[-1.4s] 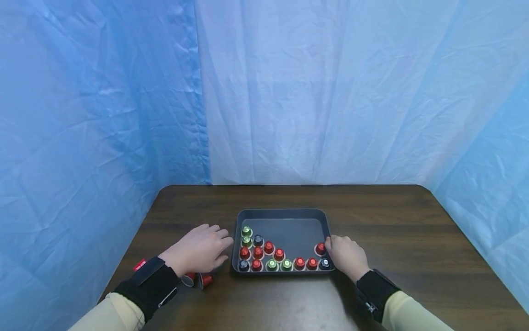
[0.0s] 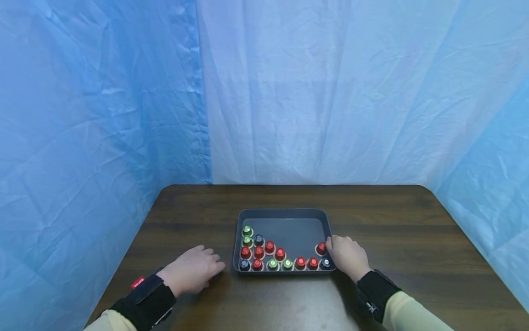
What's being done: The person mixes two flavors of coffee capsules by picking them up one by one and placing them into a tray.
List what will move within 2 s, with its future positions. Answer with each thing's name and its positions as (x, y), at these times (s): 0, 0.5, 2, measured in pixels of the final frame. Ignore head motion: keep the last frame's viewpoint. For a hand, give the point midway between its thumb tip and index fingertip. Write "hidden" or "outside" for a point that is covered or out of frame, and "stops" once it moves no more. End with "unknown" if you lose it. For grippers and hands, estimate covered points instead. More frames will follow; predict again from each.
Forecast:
left hand: (213, 278) (219, 265) (243, 235)

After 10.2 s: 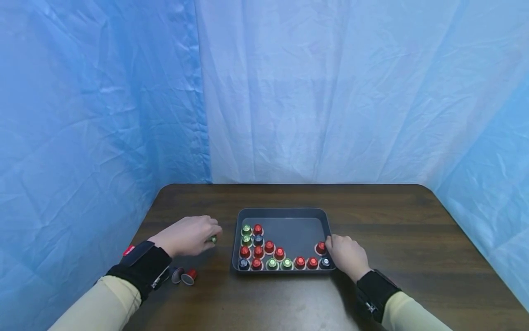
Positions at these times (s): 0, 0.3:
green coffee capsule: (212, 239) (224, 233)
left hand: (215, 243) (226, 238)

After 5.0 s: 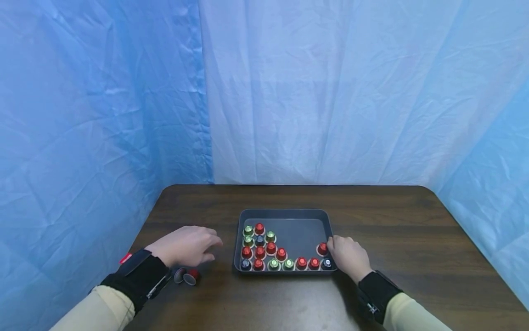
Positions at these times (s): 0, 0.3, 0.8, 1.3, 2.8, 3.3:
red coffee capsule: (191, 277) (191, 277) hidden hidden (219, 248) (236, 235)
left hand: (215, 253) (208, 264) (200, 276) (196, 278) (223, 252) (239, 239)

